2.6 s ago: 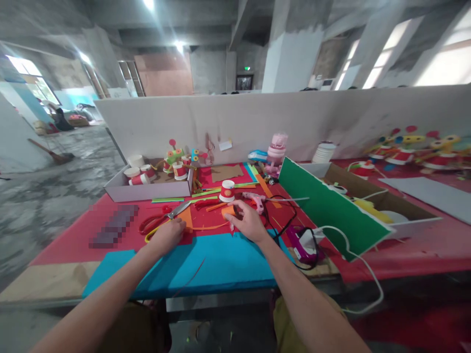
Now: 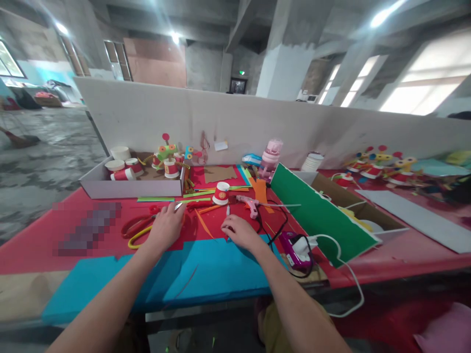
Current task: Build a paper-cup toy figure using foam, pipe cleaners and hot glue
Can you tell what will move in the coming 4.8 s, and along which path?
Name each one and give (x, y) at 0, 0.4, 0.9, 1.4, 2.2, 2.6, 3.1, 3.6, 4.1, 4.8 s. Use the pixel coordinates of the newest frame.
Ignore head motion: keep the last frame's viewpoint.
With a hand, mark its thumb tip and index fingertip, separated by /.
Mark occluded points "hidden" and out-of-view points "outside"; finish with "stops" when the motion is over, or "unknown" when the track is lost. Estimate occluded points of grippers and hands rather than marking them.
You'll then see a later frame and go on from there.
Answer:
slim white craft knife: (228, 211) (230, 209) (245, 211) stops
thin orange foam strip: (205, 225) (207, 224) (211, 223) (197, 242) (193, 332) hidden hidden hidden hidden hidden
curved orange foam scrap: hidden hidden (213, 223) (213, 223) (213, 223) (213, 223) (203, 229) (228, 286) hidden hidden
left hand: (178, 219)/(187, 205) (203, 231)/(205, 234) (201, 213)/(201, 211) (190, 239)/(190, 246) (208, 260)/(205, 264) (195, 206)/(197, 202) (205, 219)/(199, 223) (214, 250)/(212, 253) (238, 223)/(242, 205) (188, 181)/(188, 184)
right hand: (224, 229)/(221, 231) (231, 224)/(229, 223) (232, 220)/(233, 219) (198, 266)/(200, 266) (227, 227)/(223, 230) (218, 221)/(218, 227) (221, 220)/(221, 226) (218, 223)/(217, 229) unknown

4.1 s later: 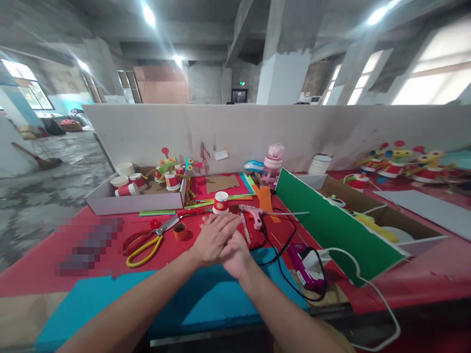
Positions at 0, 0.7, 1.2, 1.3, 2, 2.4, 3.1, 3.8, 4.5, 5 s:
red and white paper cup: (221, 202) (221, 202) (221, 202) (221, 202) (220, 203) (215, 228) stops
pink hot glue gun: (253, 214) (253, 214) (253, 214) (253, 214) (253, 214) (253, 214) (253, 214) (250, 212) (252, 211) (253, 201)
coiled yellow-brown pipe cleaner: hidden hidden hidden hidden (208, 233) (193, 221) (199, 219) (198, 222) stops
left hand: (237, 237)/(241, 217) (186, 194)/(186, 196) (196, 194)/(197, 197) (197, 194)/(198, 198) (210, 236)/(209, 237) (197, 224)/(195, 225) (197, 223)/(200, 218) (198, 225)/(199, 223) stops

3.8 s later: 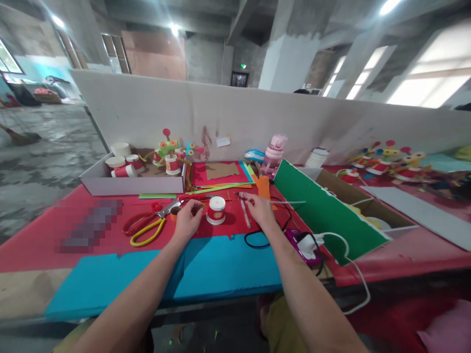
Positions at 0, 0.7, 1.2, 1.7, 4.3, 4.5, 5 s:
pink hot glue gun: (250, 199) (251, 198) (256, 188) (241, 191) (231, 199) (231, 199) (247, 191)
right hand: (246, 200)/(245, 203) (254, 204)/(256, 198) (258, 181)/(248, 191) (240, 197)/(240, 201) (230, 206)/(230, 201) (230, 205)/(231, 203) (244, 196)/(244, 199)

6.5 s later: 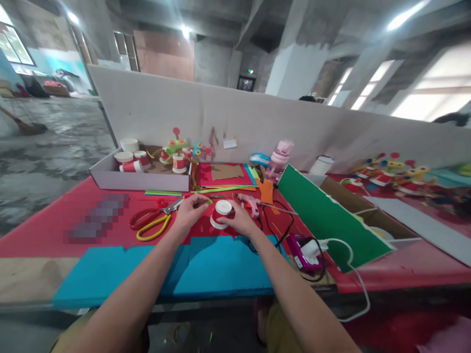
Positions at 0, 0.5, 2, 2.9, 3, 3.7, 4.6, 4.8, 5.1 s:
left hand: (209, 205)/(209, 201) (207, 206)/(209, 203) (212, 209)/(213, 206) (210, 211)/(215, 204) (210, 210)/(214, 203) (212, 209)/(215, 202) (202, 177)/(201, 182) (206, 182)/(203, 184) (207, 178)/(204, 180)
right hand: (217, 220)/(220, 203) (220, 219)/(221, 198) (219, 218)/(220, 204) (218, 217)/(219, 203) (218, 218)/(219, 203) (218, 218)/(219, 204) (237, 208)/(234, 203) (235, 209)/(231, 208) (237, 208)/(233, 208)

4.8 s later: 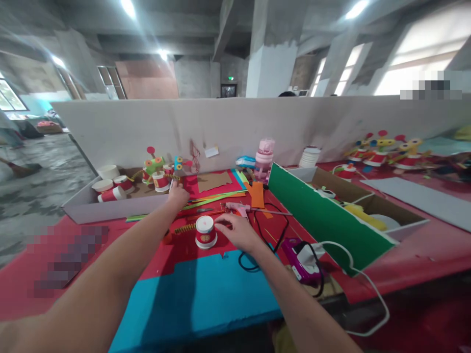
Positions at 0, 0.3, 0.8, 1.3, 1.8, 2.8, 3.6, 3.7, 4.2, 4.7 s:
coiled yellow-brown pipe cleaner: hidden hidden (199, 215) (203, 223) (201, 225) (203, 231) (198, 228) (196, 227) (194, 225) (188, 217)
left hand: (189, 197)/(184, 201) (189, 194)/(185, 197) (198, 220)/(200, 213) (203, 230)/(204, 215) (203, 230)/(204, 217) (206, 235)/(206, 211) (202, 231)/(201, 229) (201, 230)/(200, 227) (201, 228)/(200, 224) (193, 222)/(192, 218)
right hand: (215, 225)/(213, 223) (217, 223)/(214, 224) (204, 229)/(202, 211) (205, 226)/(204, 223) (206, 227)/(203, 226) (215, 217)/(214, 226) (202, 226)/(205, 223) (205, 224)/(207, 221) (215, 215)/(214, 214) (241, 219)/(243, 213)

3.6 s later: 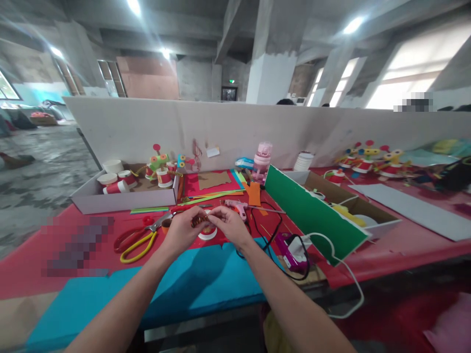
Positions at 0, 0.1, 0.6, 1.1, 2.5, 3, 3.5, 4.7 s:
pink hot glue gun: (238, 207) (238, 207) (238, 207) (237, 207) (220, 201) stops
coiled yellow-brown pipe cleaner: (203, 218) (202, 217) (200, 215) (194, 208) (190, 204) stops
left hand: (207, 221)/(206, 219) (206, 220)/(205, 217) (206, 218)/(205, 215) (199, 213)/(198, 210) (191, 208)/(190, 204) (193, 208)/(192, 205) stops
right hand: (208, 216)/(209, 214) (210, 215)/(211, 213) (219, 207)/(217, 207) (240, 214)/(242, 210) (221, 209)/(219, 199) (220, 211)/(218, 203) (221, 211)/(219, 201) (221, 210)/(221, 207)

